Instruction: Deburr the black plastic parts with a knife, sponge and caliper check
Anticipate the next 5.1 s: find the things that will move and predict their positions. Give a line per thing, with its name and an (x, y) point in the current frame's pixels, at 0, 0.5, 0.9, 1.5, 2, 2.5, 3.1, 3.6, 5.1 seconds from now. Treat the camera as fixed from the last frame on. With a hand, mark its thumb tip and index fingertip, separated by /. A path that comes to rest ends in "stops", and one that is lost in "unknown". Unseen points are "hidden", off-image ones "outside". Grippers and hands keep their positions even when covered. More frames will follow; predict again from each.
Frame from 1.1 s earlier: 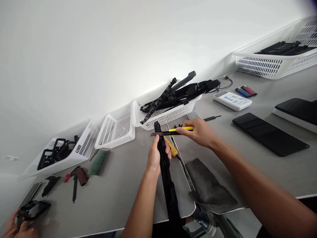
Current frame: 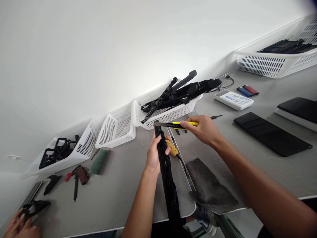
long black plastic part: (167, 175) (166, 176) (166, 178) (166, 179) (167, 178) (166, 176) (163, 173) (162, 169) (162, 167)
yellow utility knife: (179, 124) (178, 125) (178, 126) (176, 127) (175, 130) (178, 127) (176, 127) (177, 127) (182, 116)
left hand: (163, 136)/(163, 135) (164, 139)/(160, 127) (157, 131)/(164, 136) (158, 132)/(163, 130) (163, 139)/(160, 137) (164, 138)/(163, 137) (162, 138)/(159, 135) (159, 133)/(161, 132) (160, 137)/(164, 133)
right hand: (178, 121)/(189, 131) (178, 121)/(189, 131) (177, 124)/(187, 133) (176, 125)/(186, 133) (175, 127)/(186, 135) (177, 124)/(187, 133) (176, 127)/(184, 130) (175, 129)/(180, 129) (181, 120)/(185, 121)

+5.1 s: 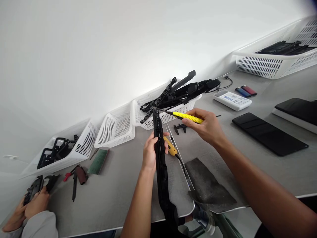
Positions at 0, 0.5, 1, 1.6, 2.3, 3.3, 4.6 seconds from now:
long black plastic part: (161, 167) (161, 159) (160, 156) (160, 152) (159, 146) (159, 144) (157, 142)
yellow utility knife: (182, 116) (174, 128) (175, 129) (172, 126) (176, 125) (176, 127) (172, 131)
left hand: (160, 136)/(164, 133) (158, 135)/(163, 133) (160, 134)/(161, 129) (159, 134)/(159, 130) (160, 134)/(158, 126) (160, 133)/(162, 136) (159, 135)/(158, 134)
right hand: (181, 120)/(185, 121) (174, 132)/(175, 129) (175, 132)/(177, 131) (176, 131)/(173, 126) (177, 126)/(178, 127) (179, 124)/(189, 134) (176, 133)/(174, 132)

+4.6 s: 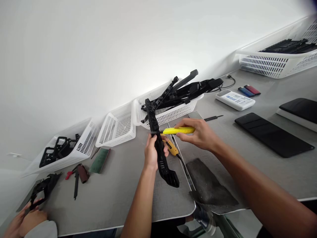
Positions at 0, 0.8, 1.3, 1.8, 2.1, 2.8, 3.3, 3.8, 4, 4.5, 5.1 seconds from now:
long black plastic part: (158, 142) (156, 135) (158, 127) (158, 127) (155, 128) (153, 128) (159, 127) (150, 126) (152, 122) (150, 124) (154, 119)
yellow utility knife: (173, 131) (173, 131) (176, 127) (180, 120) (174, 128) (173, 130) (179, 119) (170, 135) (172, 128) (168, 134) (175, 120)
left hand: (159, 135)/(159, 134) (156, 132)/(160, 137) (160, 132)/(163, 133) (162, 135)/(164, 133) (162, 134)/(161, 130) (157, 140)/(158, 129) (163, 136)/(165, 132) (157, 141)/(155, 129) (162, 137)/(159, 126) (147, 133)/(152, 128) (161, 137)/(159, 124)
right hand: (177, 133)/(176, 132) (178, 134)/(174, 132) (182, 125)/(186, 133) (183, 121)/(184, 127) (178, 132)/(173, 129) (178, 134)/(172, 131) (185, 118)/(181, 121) (175, 138)/(167, 135) (178, 129)/(171, 128) (174, 140)/(164, 136) (180, 122)/(174, 121)

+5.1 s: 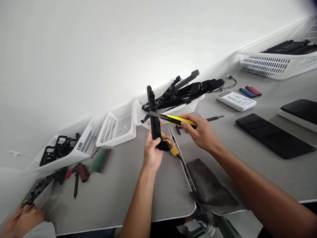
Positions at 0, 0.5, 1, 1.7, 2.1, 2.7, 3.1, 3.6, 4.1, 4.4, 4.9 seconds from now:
long black plastic part: (155, 119) (149, 117) (154, 118) (149, 116) (148, 118) (153, 116) (155, 113) (152, 114) (151, 116) stops
yellow utility knife: (175, 120) (165, 133) (171, 126) (168, 132) (170, 132) (168, 133) (168, 134) (170, 130) (170, 131) (172, 128) (170, 131)
left hand: (161, 137)/(159, 124) (145, 130)/(153, 125) (160, 134)/(158, 125) (147, 131)/(158, 129) (149, 132)/(157, 132) (156, 130)/(162, 129) (150, 130)/(160, 131) (150, 131)/(158, 132) (151, 130)/(156, 128) (150, 131)/(155, 128) (152, 131)/(149, 125)
right hand: (180, 123)/(175, 121) (171, 137)/(163, 133) (177, 129)/(172, 127) (174, 138)/(173, 136) (177, 138)/(178, 138) (175, 138)/(169, 135) (176, 138)/(174, 137) (178, 136)/(178, 137) (178, 134)/(176, 134) (179, 134)/(177, 133) (178, 136)/(177, 136)

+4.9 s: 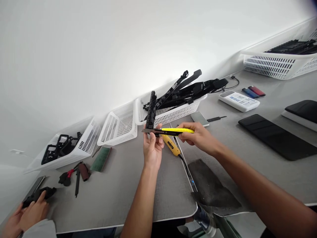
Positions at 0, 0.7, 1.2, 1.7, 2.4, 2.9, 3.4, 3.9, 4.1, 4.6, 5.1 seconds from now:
long black plastic part: (151, 114) (151, 113) (153, 113) (160, 111) (170, 114) (170, 113) (168, 114) (152, 116) (147, 131) (139, 141) (158, 149)
yellow utility knife: (171, 131) (174, 125) (170, 131) (174, 127) (186, 116) (179, 124) (181, 131) (186, 148) stops
gray-white sanding sponge: (200, 119) (200, 119) (200, 119) (200, 119) (200, 119) (200, 119) (200, 119) (200, 119) (196, 123) (201, 120) (183, 117)
left hand: (154, 130)/(151, 125) (151, 131)/(155, 129) (156, 134)/(148, 124) (162, 132)/(161, 130) (162, 134)/(159, 136) (157, 136)/(157, 137) (155, 137)/(152, 135) (150, 140)/(151, 139) (149, 143)/(147, 136) (146, 143)/(145, 139) (149, 136)/(153, 125)
right hand: (180, 135)/(179, 136) (180, 133)/(182, 136) (177, 136)/(178, 138) (181, 132)/(181, 133) (184, 120)/(188, 126) (179, 132)/(176, 116) (182, 137)/(178, 128) (191, 129)/(192, 121) (195, 126)/(195, 121) (198, 121)/(203, 113) (176, 120)/(175, 113)

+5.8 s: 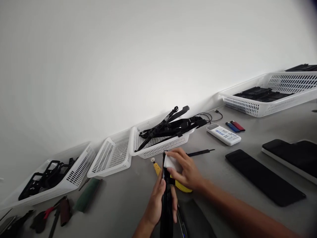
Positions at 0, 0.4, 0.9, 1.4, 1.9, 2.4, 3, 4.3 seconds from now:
long black plastic part: (167, 198) (173, 202) (173, 210) (175, 213) (178, 209) (175, 207) (178, 210) (173, 208)
gray-white sanding sponge: (172, 163) (175, 158) (167, 166) (164, 171) (170, 166) (173, 159) (174, 160) (175, 152)
left hand: (163, 178)/(168, 166) (176, 189)/(169, 170) (168, 178)/(180, 178) (170, 178)/(176, 176) (171, 183)/(165, 165) (173, 184)/(167, 165) (179, 188)/(172, 167) (171, 180)/(162, 163)
right hand: (168, 168)/(164, 155) (171, 162)/(168, 151) (167, 169)/(161, 157) (163, 175)/(156, 162) (165, 172)/(165, 157) (169, 163)/(166, 148) (171, 159)/(167, 155) (172, 152)/(176, 153)

